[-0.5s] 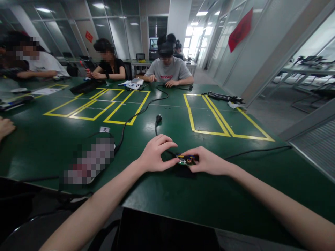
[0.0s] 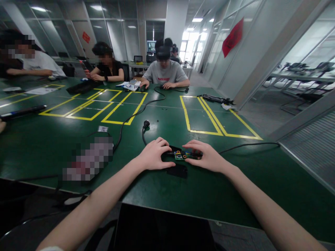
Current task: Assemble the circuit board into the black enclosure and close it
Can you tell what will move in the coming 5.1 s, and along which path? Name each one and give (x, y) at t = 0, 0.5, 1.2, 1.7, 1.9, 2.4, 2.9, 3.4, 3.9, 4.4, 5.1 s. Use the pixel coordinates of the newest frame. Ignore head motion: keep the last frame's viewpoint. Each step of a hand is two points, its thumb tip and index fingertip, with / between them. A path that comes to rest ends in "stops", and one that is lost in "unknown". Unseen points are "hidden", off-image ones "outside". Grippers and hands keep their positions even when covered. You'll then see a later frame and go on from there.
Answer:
circuit board with black power cables: (178, 155) (172, 155) (175, 149) (173, 148) (173, 146) (173, 146) (172, 145) (174, 145) (175, 152) stops
black enclosure bottom half: (177, 171) (177, 171) (177, 171) (178, 164) (175, 154) stops
black enclosure top half: (175, 149) (177, 139) (177, 139) (177, 139) (177, 139) (177, 139) (176, 137) stops
left hand: (175, 166)/(171, 154) (175, 162)/(172, 146) (167, 150)/(168, 147) (163, 147)/(163, 147) (163, 146)/(164, 146) (163, 146)/(164, 145) (163, 145)/(164, 144) (163, 143)/(164, 142) (163, 152)/(163, 152) (164, 151)/(165, 151) (166, 149)/(165, 154)
right hand: (187, 159)/(183, 149) (186, 155)/(190, 159) (187, 150)/(188, 152) (177, 172)/(177, 165) (175, 163)/(175, 156) (185, 149)/(181, 143) (181, 151)/(177, 139) (188, 147)/(188, 149) (189, 154)/(190, 157) (186, 151)/(184, 154) (185, 151)/(185, 155)

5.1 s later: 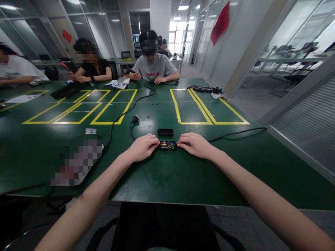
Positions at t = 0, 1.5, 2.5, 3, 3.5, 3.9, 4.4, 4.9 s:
black enclosure top half: (165, 132) (168, 138) (168, 139) (167, 144) (167, 145) (168, 145) (167, 144) (170, 144)
left hand: (158, 145)/(158, 149) (159, 139)/(160, 136) (158, 133)/(159, 139) (158, 130)/(160, 140) (162, 141)/(162, 143) (163, 142)/(161, 146) (163, 142)/(161, 145) (167, 137)/(166, 137)
right hand: (177, 144)/(177, 148) (176, 140)/(173, 135) (177, 138)/(173, 137) (176, 145)/(172, 142) (175, 144)/(172, 146) (172, 143)/(172, 147) (171, 141)/(166, 143) (172, 141)/(173, 142)

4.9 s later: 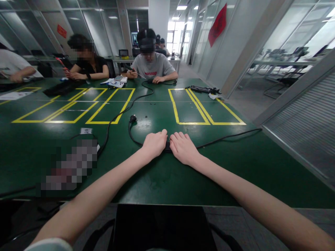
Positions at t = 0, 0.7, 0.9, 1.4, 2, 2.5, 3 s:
black enclosure bottom half: (168, 149) (169, 149) (169, 148) (167, 150) (170, 149) (175, 147) (172, 147)
left hand: (165, 137)/(164, 137) (166, 151)/(169, 142) (165, 147)/(166, 140) (166, 151)/(164, 147) (167, 148)/(165, 144) (165, 145)/(174, 139) (168, 149)/(169, 142)
right hand: (170, 141)/(170, 143) (171, 140)/(169, 142) (168, 151)/(166, 142) (169, 152)/(168, 146) (170, 153)/(165, 142) (176, 137)/(177, 139) (173, 152)/(172, 143)

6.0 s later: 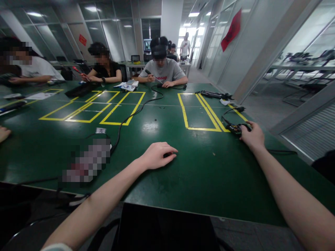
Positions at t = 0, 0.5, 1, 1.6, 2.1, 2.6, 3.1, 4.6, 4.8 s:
circuit board with black power cables: (240, 128) (247, 127) (218, 141) (172, 163) (175, 154) (174, 150) (172, 150) (172, 144) (174, 147)
black enclosure bottom half: (234, 132) (235, 133) (217, 145) (169, 178) (175, 164) stops
black enclosure top half: (232, 127) (233, 128) hidden hidden (168, 150) (173, 143) (174, 140) stops
left hand: (175, 156)/(177, 155) (175, 156)/(177, 155) (175, 156)/(177, 155) (178, 170)/(168, 159) (172, 163)/(174, 147) (171, 158)/(168, 148) (173, 155)/(166, 149) (165, 142)/(165, 144) (163, 146)/(165, 147)

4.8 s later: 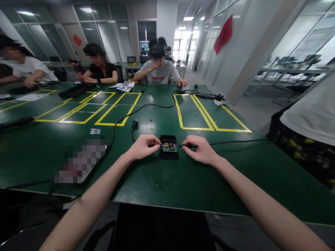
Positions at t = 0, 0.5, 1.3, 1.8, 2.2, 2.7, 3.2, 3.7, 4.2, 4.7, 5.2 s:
black enclosure top half: (168, 139) (168, 139) (168, 139) (168, 139) (168, 139) (169, 141) (168, 142) (168, 142) (168, 146) (168, 147) (169, 149)
left hand: (158, 146)/(160, 147) (159, 152)/(161, 153) (158, 150)/(159, 151) (159, 149)/(160, 152) (156, 149)/(160, 151) (162, 143)/(164, 138) (161, 143)/(165, 139) (160, 144)/(164, 141) (162, 148)/(165, 145) (162, 152)/(164, 148) (169, 153)/(167, 148)
right hand: (183, 146)/(183, 150) (181, 153)/(179, 154) (180, 150)/(177, 151) (178, 151)/(178, 153) (179, 151)/(177, 154) (176, 143)/(171, 139) (174, 143)/(171, 141) (175, 144)/(171, 142) (175, 150)/(171, 147) (174, 153)/(170, 148) (170, 155)/(168, 148)

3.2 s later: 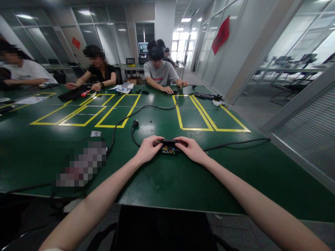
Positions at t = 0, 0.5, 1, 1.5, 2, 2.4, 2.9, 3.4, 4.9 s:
black enclosure top half: (169, 143) (169, 144) (169, 147) (169, 148) (170, 150) stops
left hand: (162, 144)/(165, 140) (161, 145)/(164, 142) (162, 149)/(165, 146) (163, 153)/(164, 149) (169, 154)/(168, 149) (170, 157)/(167, 151) (168, 155)/(167, 149) (167, 155)/(169, 148) (169, 156)/(170, 149)
right hand: (175, 144)/(171, 142) (176, 145)/(171, 143) (176, 151)/(171, 148) (174, 154)/(171, 149) (170, 156)/(169, 149) (170, 156)/(172, 152) (171, 155)/(168, 148) (172, 156)/(169, 148) (172, 158)/(172, 153)

